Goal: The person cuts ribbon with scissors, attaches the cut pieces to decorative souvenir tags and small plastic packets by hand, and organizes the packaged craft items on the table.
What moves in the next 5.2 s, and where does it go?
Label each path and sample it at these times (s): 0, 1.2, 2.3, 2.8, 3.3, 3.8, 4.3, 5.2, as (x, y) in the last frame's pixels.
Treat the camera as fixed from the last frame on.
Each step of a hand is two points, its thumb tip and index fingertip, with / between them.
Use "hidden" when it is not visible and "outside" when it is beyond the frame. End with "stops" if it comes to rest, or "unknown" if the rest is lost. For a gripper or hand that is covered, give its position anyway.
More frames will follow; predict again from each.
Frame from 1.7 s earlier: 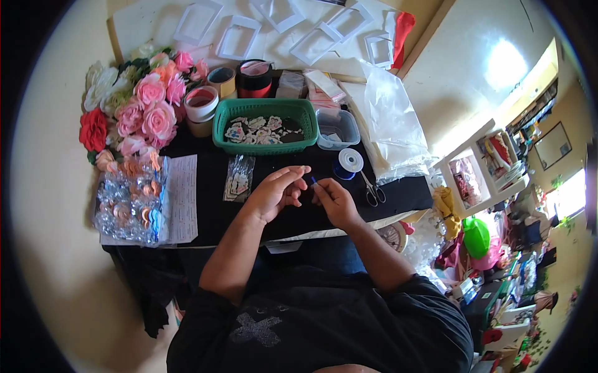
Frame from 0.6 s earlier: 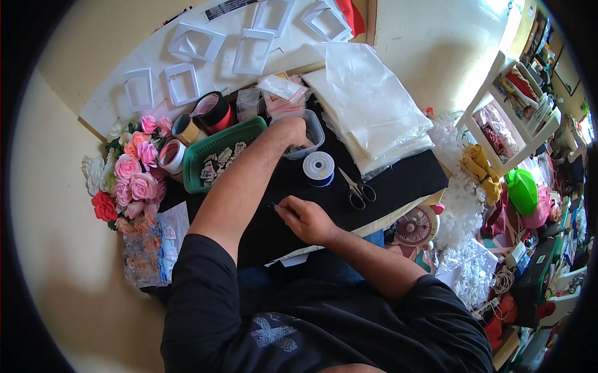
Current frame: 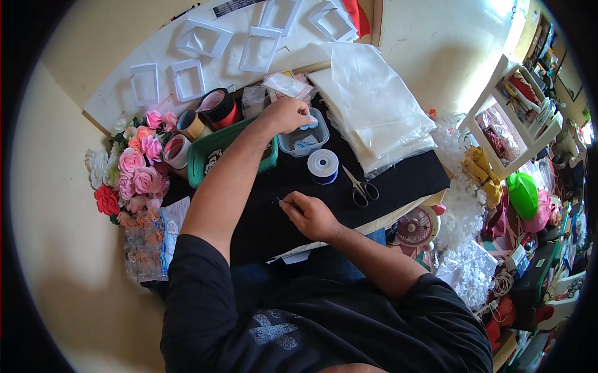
short blue ribbon piece: (279, 200) hidden hidden hidden hidden hidden hidden (296, 185)
light blue souvenir tag: (307, 125) (277, 208) (280, 211) (277, 207) (274, 207) (275, 207) (271, 203) (263, 207)
left hand: (313, 123)/(302, 120) (276, 208)/(278, 211) (279, 213)/(279, 217) (273, 209)/(277, 213) (271, 209)/(274, 208) (271, 210)/(275, 212) (262, 205)/(268, 205) (262, 207)/(266, 202)
right hand: (285, 207)/(288, 206) (285, 205)/(288, 203) (282, 205)/(287, 208) (280, 207)/(286, 208) (279, 216)/(283, 212) (280, 219)/(287, 213) (284, 209)/(287, 208) (283, 187)/(285, 183)

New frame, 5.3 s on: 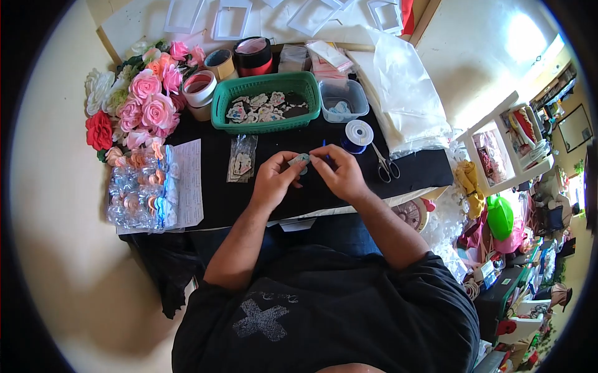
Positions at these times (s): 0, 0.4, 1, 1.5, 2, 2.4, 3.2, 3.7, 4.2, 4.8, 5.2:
short blue ribbon piece: (325, 145) (322, 148) (322, 149) (318, 145) (314, 148) (315, 147) (319, 148) (316, 151) (318, 150) (320, 148) (306, 151)
light blue souvenir tag: (300, 162) (302, 164) (303, 165) (302, 162) (301, 164) (302, 162) (300, 161) (298, 160) (299, 160) (291, 153) (292, 154)
left hand: (304, 163)/(303, 159) (304, 164)/(306, 161) (303, 166)/(304, 164) (305, 161)/(304, 156) (301, 164)/(303, 157) (305, 162)/(304, 154) (303, 166)/(302, 156) (298, 165)/(304, 152) (299, 161)/(304, 156) (292, 153)/(290, 149) (295, 154)/(291, 151)
right hand: (315, 161)/(315, 156) (315, 165)/(314, 160) (315, 167)/(317, 163) (314, 158)/(310, 158) (310, 164)/(310, 163) (312, 162)/(311, 162) (314, 164)/(313, 160) (311, 168)/(311, 162) (311, 169)/(314, 165) (314, 156)/(315, 142) (311, 161)/(313, 155)

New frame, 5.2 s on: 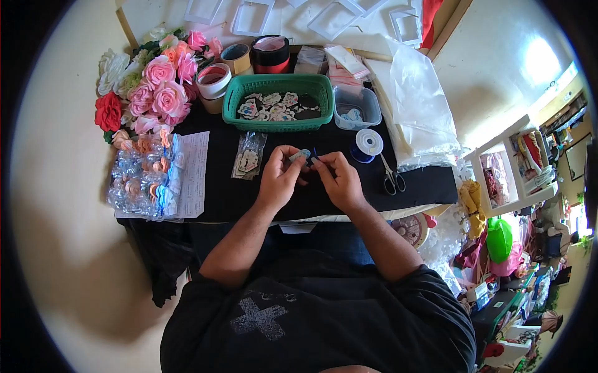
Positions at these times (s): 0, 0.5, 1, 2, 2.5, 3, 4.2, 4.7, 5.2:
short blue ribbon piece: (315, 155) (315, 166) (316, 163) (322, 164) (318, 167) (320, 165) (318, 162) (325, 155) (315, 161)
light blue souvenir tag: (300, 157) (303, 158) (305, 159) (303, 158) (303, 160) (305, 162) (305, 164) (307, 164) (310, 169)
left hand: (303, 157)/(300, 153) (306, 159)/(305, 153) (307, 162)/(309, 153) (305, 160)/(308, 153) (305, 163)/(307, 153) (306, 164)/(309, 156) (306, 167)/(309, 159) (308, 168)/(311, 157) (307, 161)/(309, 158)

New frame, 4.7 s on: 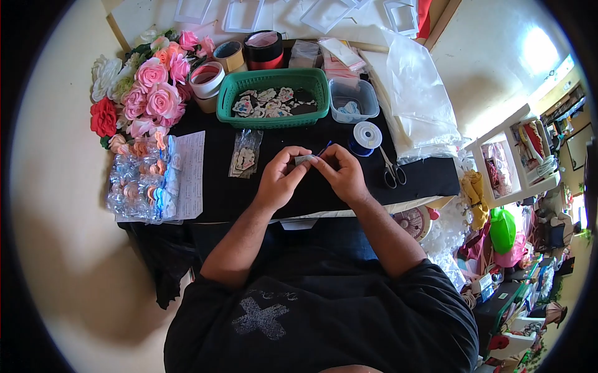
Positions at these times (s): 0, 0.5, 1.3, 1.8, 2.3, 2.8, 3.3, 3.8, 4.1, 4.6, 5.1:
short blue ribbon piece: (322, 150) (312, 157) (297, 155) (302, 153) (299, 159) (291, 149) (273, 155) (275, 159) stops
light blue souvenir tag: (304, 160) (307, 165) (308, 164) (319, 162) (325, 164) (303, 158) (291, 161) (294, 167) stops
small clear packet with souvenir: (246, 154) (246, 154) (246, 154) (247, 150) (266, 149) (282, 157) (273, 158) (277, 163) (280, 162) stops
left hand: (306, 164)/(308, 153) (304, 157)/(306, 154) (302, 158)/(300, 148) (247, 155)/(238, 144) (257, 152)/(256, 143) (270, 157)/(272, 154) (261, 160)/(264, 156) (267, 162)/(268, 158) (268, 161)/(272, 158) (270, 164)/(277, 160) (272, 162)/(280, 161)
right hand: (313, 161)/(322, 162) (310, 166)/(314, 156) (312, 166)/(313, 162) (316, 157)/(317, 156) (313, 163)/(314, 159) (304, 154)/(303, 151) (287, 154)/(288, 153) (290, 162)/(293, 161) stops

